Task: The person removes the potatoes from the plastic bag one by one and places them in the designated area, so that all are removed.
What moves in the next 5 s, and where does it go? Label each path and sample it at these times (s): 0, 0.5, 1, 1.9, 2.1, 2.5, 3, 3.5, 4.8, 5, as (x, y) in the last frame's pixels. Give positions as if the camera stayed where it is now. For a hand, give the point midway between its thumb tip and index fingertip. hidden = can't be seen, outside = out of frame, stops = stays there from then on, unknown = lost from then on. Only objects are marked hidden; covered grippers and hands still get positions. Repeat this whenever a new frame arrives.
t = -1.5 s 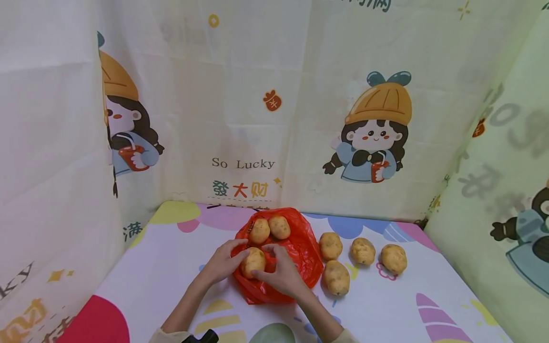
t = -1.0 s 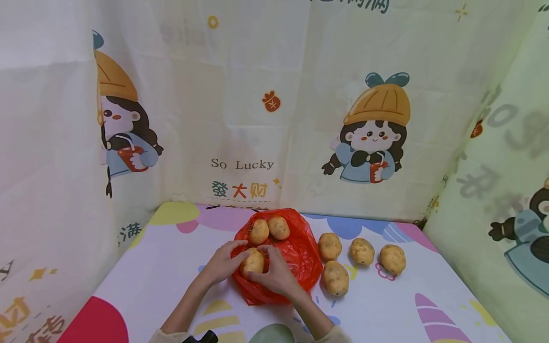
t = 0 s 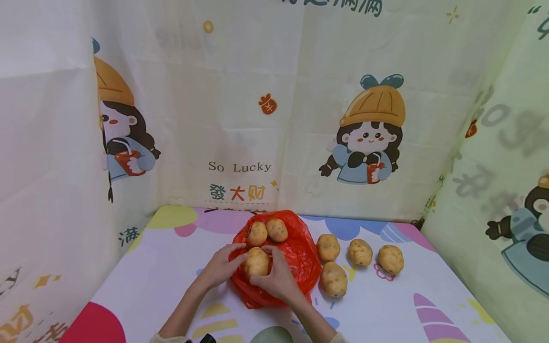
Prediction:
large oval yellow potato: (256, 263) (267, 265) (281, 267) (303, 265) (309, 265) (325, 260) (340, 259) (357, 259) (364, 279) (363, 280)
right hand: (255, 266) (266, 267) (281, 269) (304, 269) (311, 268) (327, 262) (343, 261) (361, 262) (366, 282) (366, 284)

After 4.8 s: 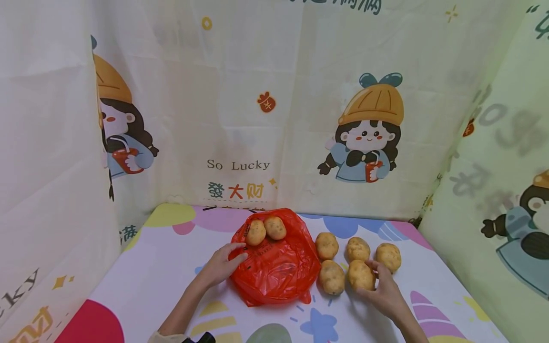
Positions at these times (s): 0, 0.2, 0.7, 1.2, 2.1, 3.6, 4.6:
right hand: (364, 280) (363, 282) (363, 282) (358, 275) (325, 262) (289, 247) (274, 233)

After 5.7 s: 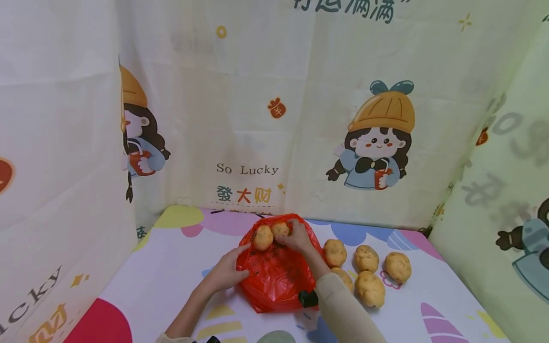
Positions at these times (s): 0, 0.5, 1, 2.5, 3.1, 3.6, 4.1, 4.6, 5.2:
oblong yellow potato: (280, 231) (281, 231) (282, 231) (292, 241) (300, 249) (314, 255) (328, 259) (338, 259) (353, 261)
right hand: (281, 232) (281, 233) (283, 233) (294, 244) (303, 251) (318, 257) (332, 261) (343, 262) (358, 264)

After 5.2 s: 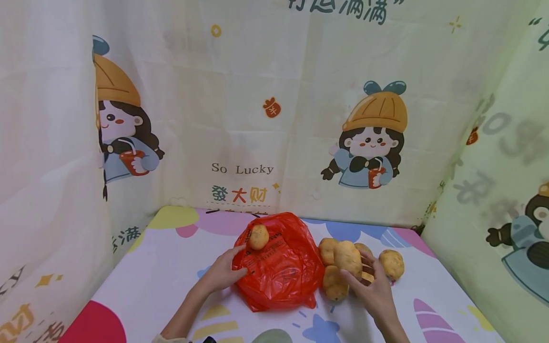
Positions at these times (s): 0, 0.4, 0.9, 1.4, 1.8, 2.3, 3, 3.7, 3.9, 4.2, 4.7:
oblong yellow potato: (347, 259) (359, 260) (373, 263) (386, 270) (392, 277) (394, 288) (394, 295) stops
right hand: (353, 261) (365, 263) (380, 267) (393, 274) (399, 281) (401, 290) (400, 296) (393, 283) (385, 278) (372, 271) (346, 261)

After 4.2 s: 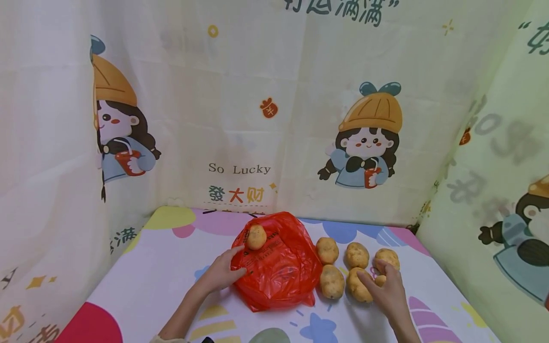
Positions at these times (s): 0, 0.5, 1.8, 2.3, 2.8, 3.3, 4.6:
right hand: (369, 270) (343, 260) (297, 250) (285, 247) (273, 240) (267, 238) (255, 234)

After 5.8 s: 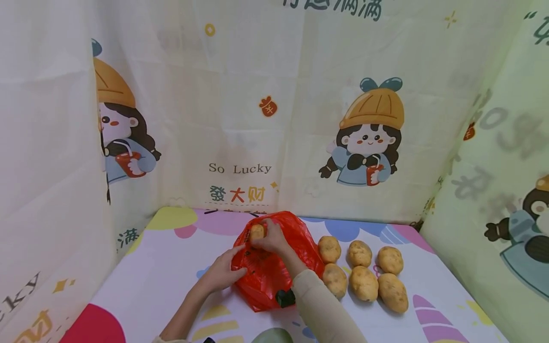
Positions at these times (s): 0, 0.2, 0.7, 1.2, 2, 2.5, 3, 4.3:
small yellow potato: (257, 232) (258, 232) (261, 234) (266, 237) (271, 242) (278, 245) (290, 249) (332, 256)
right hand: (255, 236) (255, 235) (259, 236) (264, 238) (271, 244) (278, 248) (289, 252) (335, 259)

